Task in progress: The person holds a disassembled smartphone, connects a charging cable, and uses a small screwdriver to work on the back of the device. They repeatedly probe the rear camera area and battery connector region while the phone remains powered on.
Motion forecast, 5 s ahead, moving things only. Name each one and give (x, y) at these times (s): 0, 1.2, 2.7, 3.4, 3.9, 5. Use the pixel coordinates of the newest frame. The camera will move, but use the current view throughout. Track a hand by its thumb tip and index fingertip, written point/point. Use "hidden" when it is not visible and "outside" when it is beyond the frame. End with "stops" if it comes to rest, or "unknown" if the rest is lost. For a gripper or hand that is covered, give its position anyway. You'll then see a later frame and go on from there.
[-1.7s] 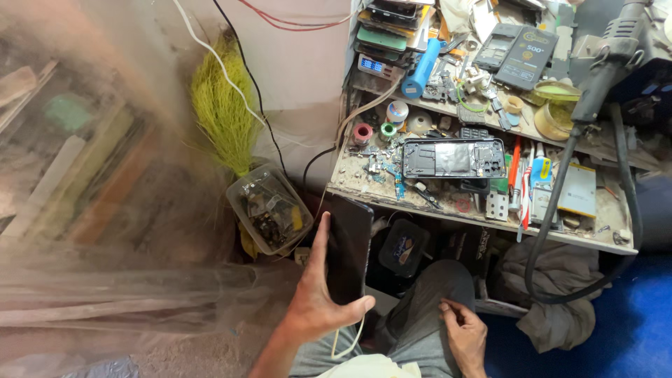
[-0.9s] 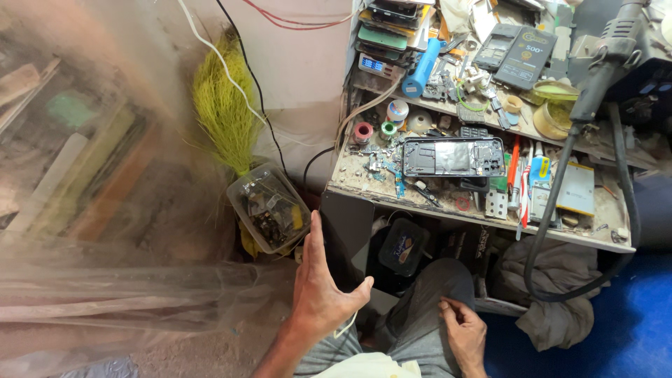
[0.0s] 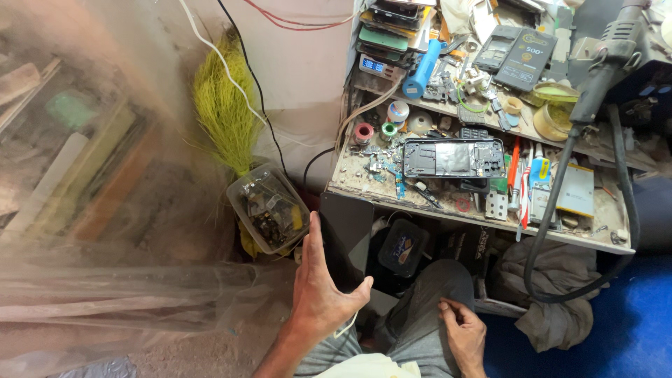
smartphone with exposed battery: (333, 257) (338, 252) (347, 263) (350, 264) (354, 266) (357, 268)
white charging cable: (346, 327) (349, 339) (339, 353) (334, 355) (333, 357) (330, 361)
left hand: (370, 281)/(308, 212) (364, 292)/(317, 211) (363, 310)/(319, 226) (366, 312)/(319, 227) (366, 315)/(319, 228) (369, 317)/(321, 228)
right hand: (444, 306)/(443, 300) (427, 302)/(423, 293) (372, 278)/(365, 277) (374, 280)/(368, 278) (378, 281)/(371, 280) (381, 282)/(374, 280)

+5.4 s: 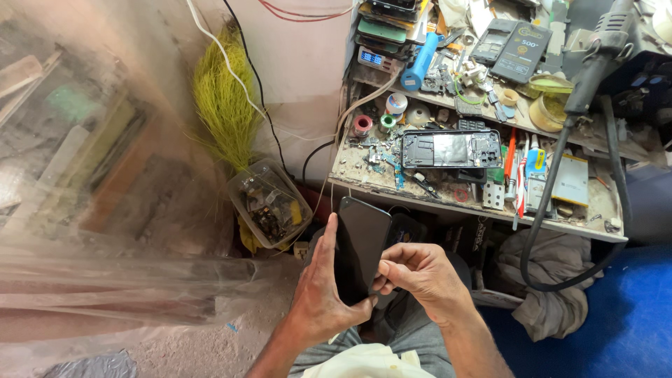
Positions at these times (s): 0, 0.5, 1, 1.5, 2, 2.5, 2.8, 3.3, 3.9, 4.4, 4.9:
right hand: (384, 266)/(377, 266) (385, 267)/(378, 266) (386, 268)/(378, 266) (384, 267)/(377, 268) (378, 265)/(369, 234) (378, 269)/(373, 236) stops

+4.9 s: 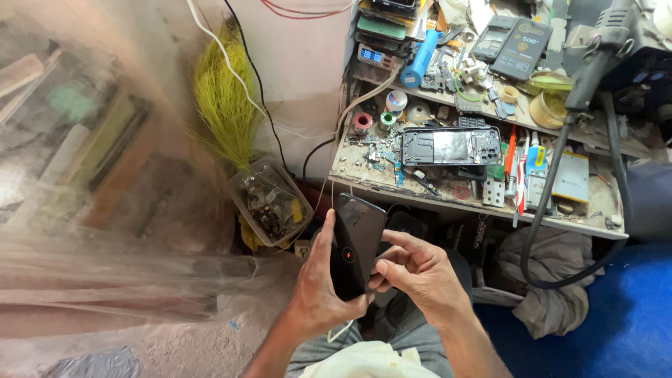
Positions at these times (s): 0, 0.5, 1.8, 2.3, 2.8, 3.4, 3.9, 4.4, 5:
smartphone with exposed battery: (355, 248) (347, 238) (299, 239) (292, 243) (292, 242) (346, 288) (329, 286) (320, 281) (316, 282)
white charging cable: (336, 334) (339, 325) (357, 242) (359, 243) (361, 243) (337, 206) stops
left hand: (367, 296)/(324, 209) (367, 282)/(314, 202) (327, 278)/(311, 212) (310, 288)/(325, 230) (283, 281)/(308, 199) (339, 279)/(362, 262) (331, 281)/(344, 259) (323, 278)/(334, 257) (318, 278)/(328, 255)
right hand: (383, 264)/(377, 233) (453, 288)/(448, 278) (332, 296)/(332, 299) (326, 303)/(337, 305) (384, 287)/(379, 288) (469, 266)/(478, 254) (498, 151)/(504, 159) (497, 147)/(500, 159) (506, 143)/(508, 156)

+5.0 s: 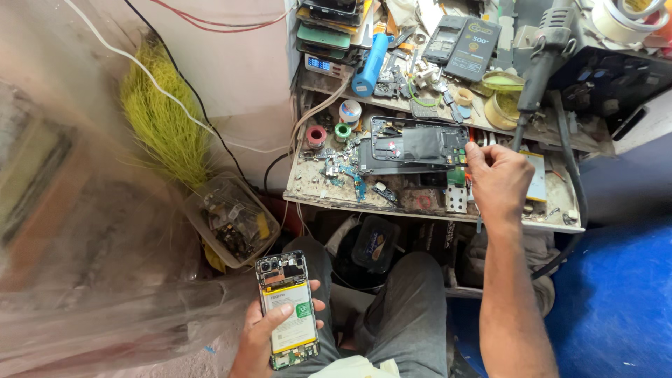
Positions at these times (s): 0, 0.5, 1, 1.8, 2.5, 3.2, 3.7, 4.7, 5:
smartphone with exposed battery: (288, 310) (307, 300) (317, 292) (328, 309) (316, 303) (304, 298) (298, 300) (299, 307) (306, 305)
black phone midframe: (420, 142) (441, 207) (378, 303) (317, 301) (309, 287) (500, 180) (483, 176) (481, 188) (481, 188)
small black speaker module: (386, 194) (386, 194) (386, 194) (386, 194) (386, 194) (386, 194) (386, 194) (409, 194) (391, 264)
left hand: (288, 306)/(298, 277) (268, 275)/(316, 262) (285, 273)/(325, 256) (287, 273)/(329, 262) (283, 274)/(331, 258) (271, 277)/(308, 259) (265, 279)/(300, 261) (266, 285)/(312, 270) (269, 282)/(319, 267)
right hand: (469, 144)/(472, 156) (510, 181)/(509, 185) (390, 247)/(403, 249) (274, 248)/(303, 247) (347, 307)/(354, 302) (510, 215)/(519, 220) (503, 197)/(520, 204) (383, 194)/(394, 186) (398, 270)/(404, 232)

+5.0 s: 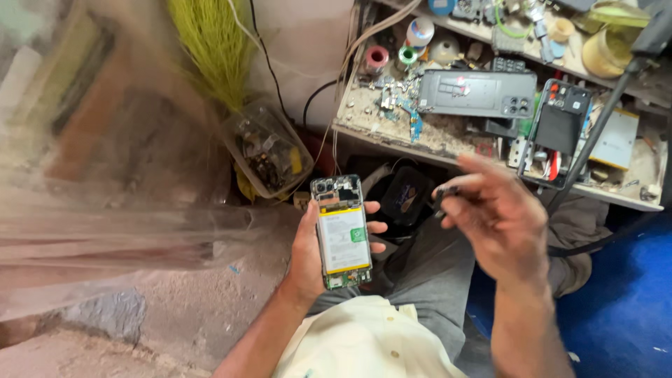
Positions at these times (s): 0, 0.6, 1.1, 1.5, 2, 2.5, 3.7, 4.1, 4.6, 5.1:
smartphone with exposed battery: (341, 231) (348, 228) (341, 223) (341, 221) (341, 223) (343, 222) (367, 293) stops
small black speaker module: (443, 200) (388, 256) (355, 270) (352, 268) (353, 269) (374, 262) (381, 254) (388, 239) (378, 258) (380, 257)
left hand: (307, 202)/(359, 196) (314, 198)/(363, 192) (308, 193)/(350, 186) (308, 194)/(362, 190) (311, 194)/(366, 191) (316, 207)/(360, 187) (373, 255)/(381, 257) (366, 256)/(369, 229) (368, 263)/(371, 247) (369, 265)/(367, 251)
right hand: (452, 206)/(466, 165) (392, 265)/(395, 252) (342, 291)/(351, 276) (353, 282)/(354, 266) (364, 284)/(377, 265) (368, 270)/(362, 263) (405, 269)/(407, 245) (401, 263)/(407, 254) (401, 260)/(398, 255) (402, 258)/(401, 248)

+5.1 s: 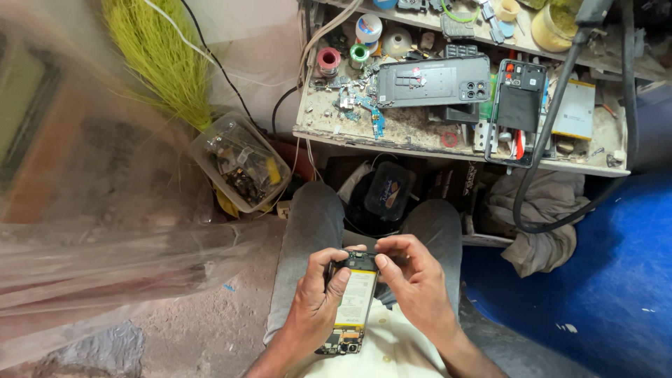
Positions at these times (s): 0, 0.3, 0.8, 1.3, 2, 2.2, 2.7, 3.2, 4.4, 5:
smartphone with exposed battery: (350, 301) (350, 302) (343, 307) (341, 310) (338, 300) (334, 296) (328, 213) (314, 226) (336, 224) (346, 241)
black phone midframe: (517, 112) (517, 112) (517, 112) (517, 112) (517, 112) (517, 112) (517, 112) (520, 108) (417, 194) (337, 226)
small black speaker module: (358, 261) (356, 263) (348, 270) (346, 272) (348, 261) (350, 254) (373, 246) (346, 266) (354, 267) (359, 274)
left hand: (347, 272)/(345, 257) (344, 273)/(341, 261) (351, 275)/(345, 252) (352, 276)/(343, 275) (341, 266)/(348, 270) (346, 258)/(353, 259) (330, 235)/(326, 196) (310, 228)/(315, 194) (288, 214)/(341, 194) (300, 216)/(351, 194)
right hand: (381, 260)/(379, 249) (378, 261)/(372, 253) (376, 267)/(367, 259) (369, 274)/(368, 273) (364, 269)/(359, 265) (364, 261)/(360, 258) (369, 255)/(359, 238) (536, 141)/(546, 146) (454, 216)/(459, 204) (373, 240)/(376, 228)

